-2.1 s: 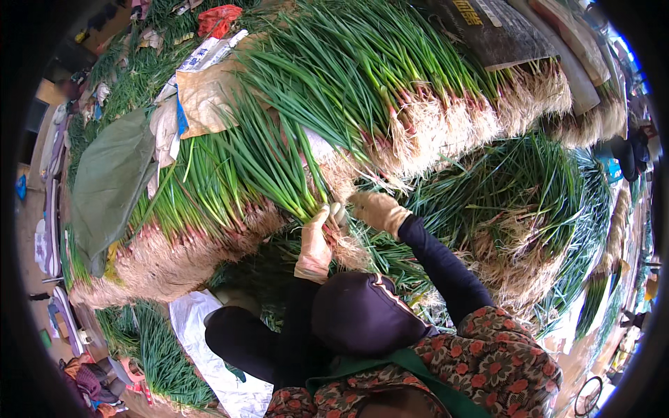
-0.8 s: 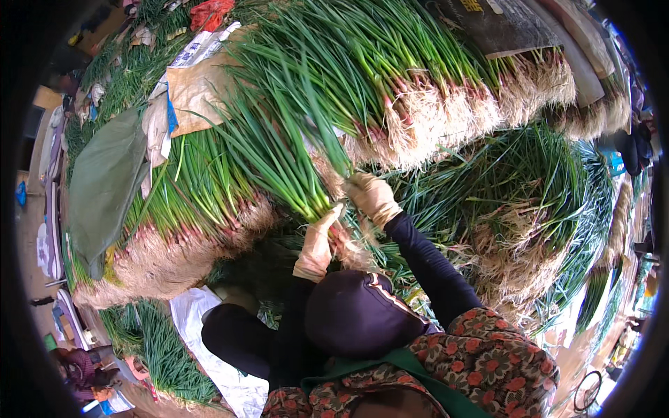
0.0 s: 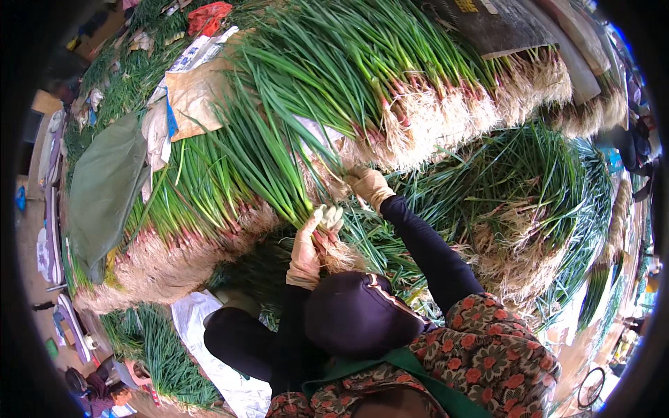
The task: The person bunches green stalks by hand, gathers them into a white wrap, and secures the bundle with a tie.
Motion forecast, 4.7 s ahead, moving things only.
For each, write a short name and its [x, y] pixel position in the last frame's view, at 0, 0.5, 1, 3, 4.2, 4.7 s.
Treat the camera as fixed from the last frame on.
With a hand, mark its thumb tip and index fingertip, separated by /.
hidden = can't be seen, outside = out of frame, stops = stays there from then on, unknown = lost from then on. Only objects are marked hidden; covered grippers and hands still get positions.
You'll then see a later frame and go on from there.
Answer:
bunch of green onions: [284, 190] [290, 188] [281, 190] [304, 170] [292, 185] [275, 187]
left hand: [316, 213]/[325, 204] [324, 212]/[334, 216] [311, 216]/[323, 215] [337, 196]/[352, 189] [331, 205]/[341, 198] [316, 198]/[331, 186]
right hand: [345, 177]/[346, 172] [328, 196]/[332, 195] [314, 187]/[311, 193] [375, 186]/[376, 178] [337, 182]/[337, 177] [382, 130]/[382, 115]

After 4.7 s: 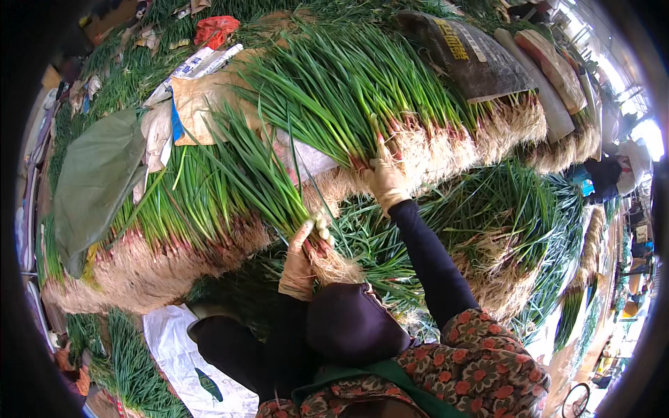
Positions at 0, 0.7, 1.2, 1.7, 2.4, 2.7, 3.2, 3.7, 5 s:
bunch of green onions: [280, 203] [293, 200] [282, 203] [302, 196] [287, 203] [280, 200] [279, 206] [280, 200] [284, 204]
left hand: [319, 218]/[332, 208] [319, 219]/[331, 212] [318, 224]/[324, 232] [308, 224]/[321, 227] [294, 233]/[306, 239] [301, 221]/[317, 221] [308, 226]/[319, 222] [302, 220]/[317, 211] [321, 221]/[330, 221]
right hand: [380, 162]/[381, 148] [346, 231]/[344, 217] [315, 204]/[318, 200] [363, 224]/[363, 222] [314, 210]/[312, 205] [322, 231]/[319, 225] [308, 209]/[312, 203] [364, 187]/[367, 186] [335, 204]/[329, 182]

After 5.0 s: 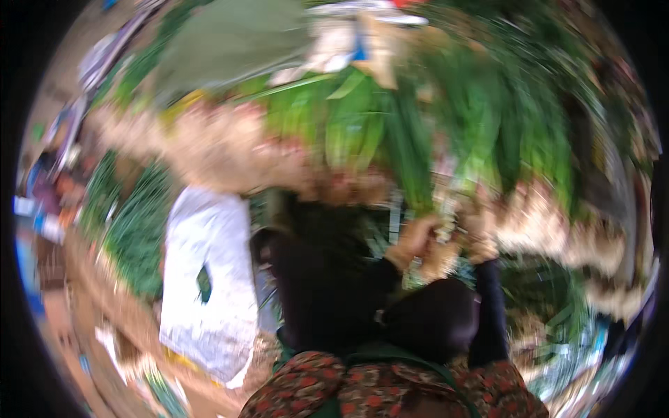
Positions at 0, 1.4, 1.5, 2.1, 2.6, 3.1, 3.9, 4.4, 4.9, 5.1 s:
bunch of green onions: [416, 178] [439, 128] [419, 115] [443, 166] [427, 165] [430, 172] [427, 184] [446, 184] [440, 145] [449, 133]
left hand: [440, 214]/[443, 219] [459, 149]/[466, 147] [449, 144]/[458, 145] [450, 199]/[456, 202] [450, 197]/[462, 199] [446, 200]/[456, 201] [434, 210]/[441, 213] [446, 211]/[451, 218] [430, 174]/[448, 178] [423, 148]/[452, 150]
right hand: [458, 208]/[463, 187] [453, 292]/[456, 292] [454, 281]/[456, 281] [460, 223]/[459, 213] [453, 210]/[459, 206] [462, 210]/[464, 200] [461, 203]/[456, 200] [469, 213]/[472, 212] [552, 349]/[562, 351] [542, 295]/[553, 286]

